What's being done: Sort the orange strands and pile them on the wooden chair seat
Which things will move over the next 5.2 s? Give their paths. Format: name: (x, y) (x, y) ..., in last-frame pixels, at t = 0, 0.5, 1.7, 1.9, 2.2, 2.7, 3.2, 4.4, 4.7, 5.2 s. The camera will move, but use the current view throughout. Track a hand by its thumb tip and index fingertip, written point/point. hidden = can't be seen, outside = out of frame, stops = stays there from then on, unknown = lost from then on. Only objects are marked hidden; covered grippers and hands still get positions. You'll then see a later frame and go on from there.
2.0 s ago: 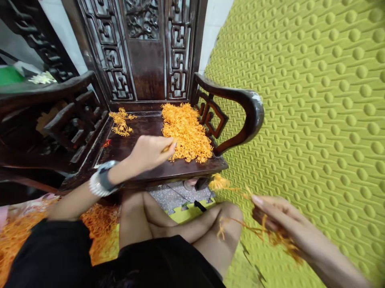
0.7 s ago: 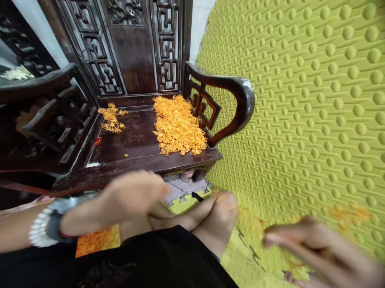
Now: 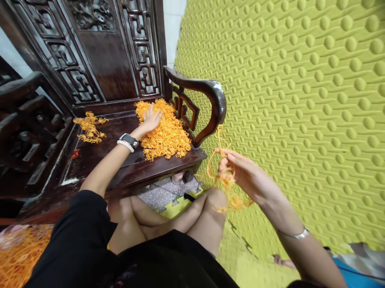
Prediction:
orange branching strand: (226, 176) (210, 174) (178, 203) (179, 222) (210, 278) (174, 261) (194, 212) (242, 185) (217, 167) (201, 206)
left hand: (160, 114)/(161, 114) (163, 105)/(162, 104) (186, 168)/(169, 187) (186, 197)/(165, 212) (179, 239)/(187, 244) (181, 215)/(186, 214) (187, 219)/(199, 197) (136, 120)/(134, 133) (168, 122)/(169, 124) (202, 191)/(192, 191)
right hand: (226, 156)/(217, 152) (220, 144)/(215, 133) (185, 193)/(190, 189) (184, 219)/(205, 227) (196, 237)/(221, 254) (178, 221)/(196, 234) (179, 217)/(201, 220) (252, 197)/(268, 217) (225, 176)/(221, 180) (210, 196)/(215, 202)

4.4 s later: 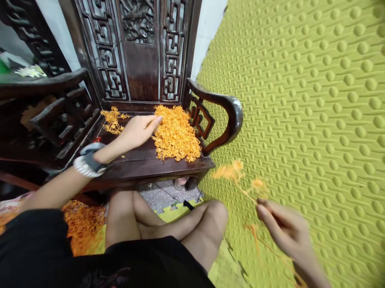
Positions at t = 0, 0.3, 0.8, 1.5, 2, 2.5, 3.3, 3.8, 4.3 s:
orange branching strand: (250, 196) (227, 176) (207, 207) (215, 184) (222, 220) (252, 206) (214, 173) (209, 219) (256, 202)
left hand: (162, 121)/(157, 131) (185, 128)/(185, 130) (211, 193)/(200, 193) (194, 131)/(194, 123) (188, 215)/(175, 217) (171, 151)/(165, 157) (210, 194)/(208, 185) unknown
right hand: (258, 208)/(272, 232) (234, 185)/(229, 188) (218, 199)/(221, 208) (234, 183)/(228, 183) unknown

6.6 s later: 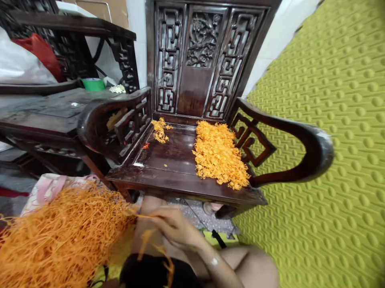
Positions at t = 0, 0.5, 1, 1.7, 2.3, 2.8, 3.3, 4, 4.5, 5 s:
small tangle of orange sprigs: (160, 130) (160, 130) (160, 130) (164, 124) (190, 158) (252, 261) outside (247, 224) outside (265, 275)
right hand: (148, 219)/(141, 223) (98, 255)/(97, 242) (142, 215)/(147, 191) (165, 133)/(167, 119) (182, 142)/(188, 156) (250, 269)/(246, 235) (319, 272)/(304, 250) (254, 213)/(248, 206) outside/(245, 272) unknown

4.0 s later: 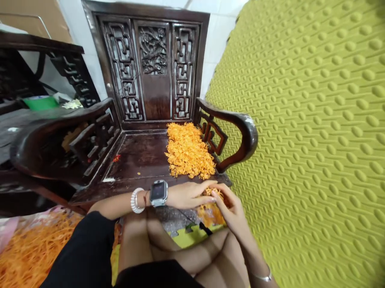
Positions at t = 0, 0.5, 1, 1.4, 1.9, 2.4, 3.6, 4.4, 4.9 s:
small tangle of orange sprigs: (212, 205) (220, 261) (226, 243) (230, 233) (200, 247) (208, 286) (252, 226) (236, 215) (229, 208)
left hand: (214, 196)/(217, 183) (175, 236)/(162, 243) (181, 168)/(177, 168) (199, 158)/(200, 151) (195, 227)/(210, 203) (175, 273)/(169, 275) (187, 155)/(188, 147) (184, 154)/(188, 155) (203, 180)/(210, 181)
right hand: (212, 193)/(208, 189) (215, 256)/(206, 245) unknown

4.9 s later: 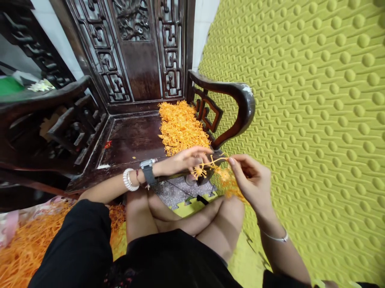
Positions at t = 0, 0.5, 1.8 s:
small tangle of orange sprigs: (227, 178) (300, 171) (270, 181)
left hand: (202, 154)/(208, 155) (177, 155)/(179, 155) (189, 147)/(182, 151)
right hand: (228, 160)/(226, 163) (312, 150)/(302, 147) (294, 158)/(293, 152)

